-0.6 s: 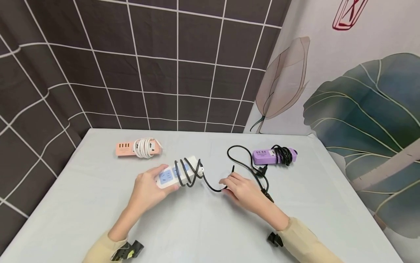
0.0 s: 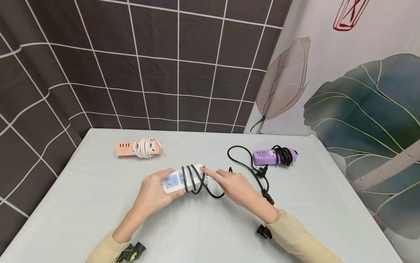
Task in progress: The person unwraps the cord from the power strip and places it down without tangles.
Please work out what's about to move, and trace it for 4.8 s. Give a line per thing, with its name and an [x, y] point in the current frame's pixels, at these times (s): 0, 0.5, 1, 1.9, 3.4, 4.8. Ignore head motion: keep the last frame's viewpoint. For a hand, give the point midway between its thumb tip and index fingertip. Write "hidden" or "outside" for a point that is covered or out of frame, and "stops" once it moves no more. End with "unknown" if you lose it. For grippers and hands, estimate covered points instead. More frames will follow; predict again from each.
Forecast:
white and blue power strip with black cord: [184, 178] [185, 180] [182, 174] [182, 172] [185, 183] [170, 168]
left hand: [180, 182] [181, 183] [178, 178] [177, 176] [180, 186] [163, 172]
right hand: [213, 175] [214, 175] [215, 180] [220, 175] [230, 165] [236, 188]

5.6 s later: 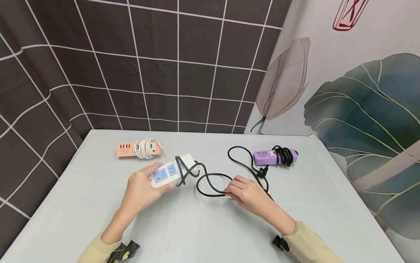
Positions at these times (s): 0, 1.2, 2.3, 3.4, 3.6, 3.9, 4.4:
white and blue power strip with black cord: [173, 170] [184, 178] [178, 171] [183, 183] [183, 183] [182, 183] [177, 178]
left hand: [167, 174] [180, 181] [171, 176] [178, 187] [178, 187] [178, 186] [172, 181]
right hand: [228, 194] [204, 184] [211, 186] [218, 168] [221, 167] [226, 167] [233, 173]

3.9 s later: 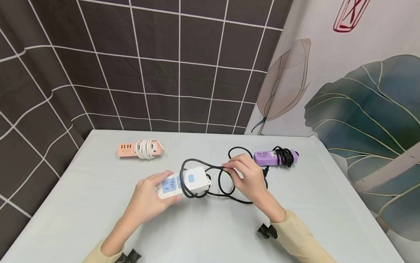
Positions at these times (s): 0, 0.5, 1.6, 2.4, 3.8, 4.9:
white and blue power strip with black cord: [183, 183] [178, 178] [170, 167] [178, 173] [180, 178] [152, 186]
left hand: [178, 186] [172, 181] [164, 171] [175, 177] [174, 182] [146, 188]
right hand: [227, 167] [234, 174] [232, 182] [215, 171] [228, 170] [236, 205]

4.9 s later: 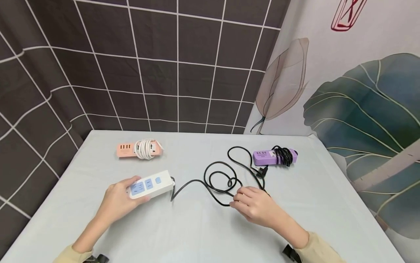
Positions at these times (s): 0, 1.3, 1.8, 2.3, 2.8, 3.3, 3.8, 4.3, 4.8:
white and blue power strip with black cord: [151, 186] [128, 190] [125, 190] stops
left hand: [145, 188] [120, 193] [117, 193] [124, 188] [131, 179] [144, 174] [164, 172] [190, 171] [209, 163]
right hand: [235, 204] [202, 220] [187, 220] [184, 219] [187, 215] [199, 200] [213, 187] [235, 177] [259, 165]

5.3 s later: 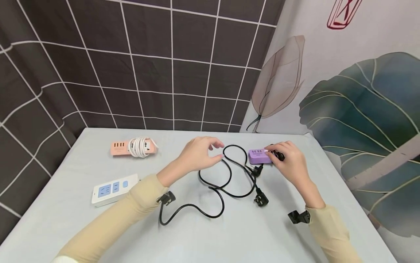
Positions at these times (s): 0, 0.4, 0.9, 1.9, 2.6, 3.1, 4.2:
left hand: [226, 152] [239, 146] [254, 145] [263, 152] [265, 158] [266, 161] [263, 152]
right hand: [270, 152] [277, 148] [283, 146] [287, 153] [282, 156] [282, 156] [285, 164]

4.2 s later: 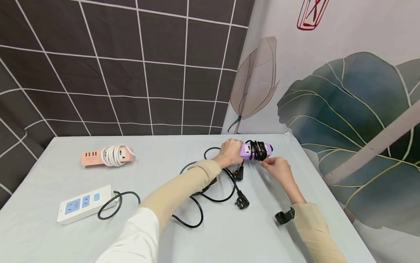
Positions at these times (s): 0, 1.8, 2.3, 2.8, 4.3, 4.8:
purple power strip with black cord: [251, 150] [249, 146] [250, 150] [247, 154] [243, 153] [240, 150]
left hand: [243, 153] [242, 147] [240, 149] [239, 153] [235, 153] [233, 150]
right hand: [264, 164] [251, 157] unknown

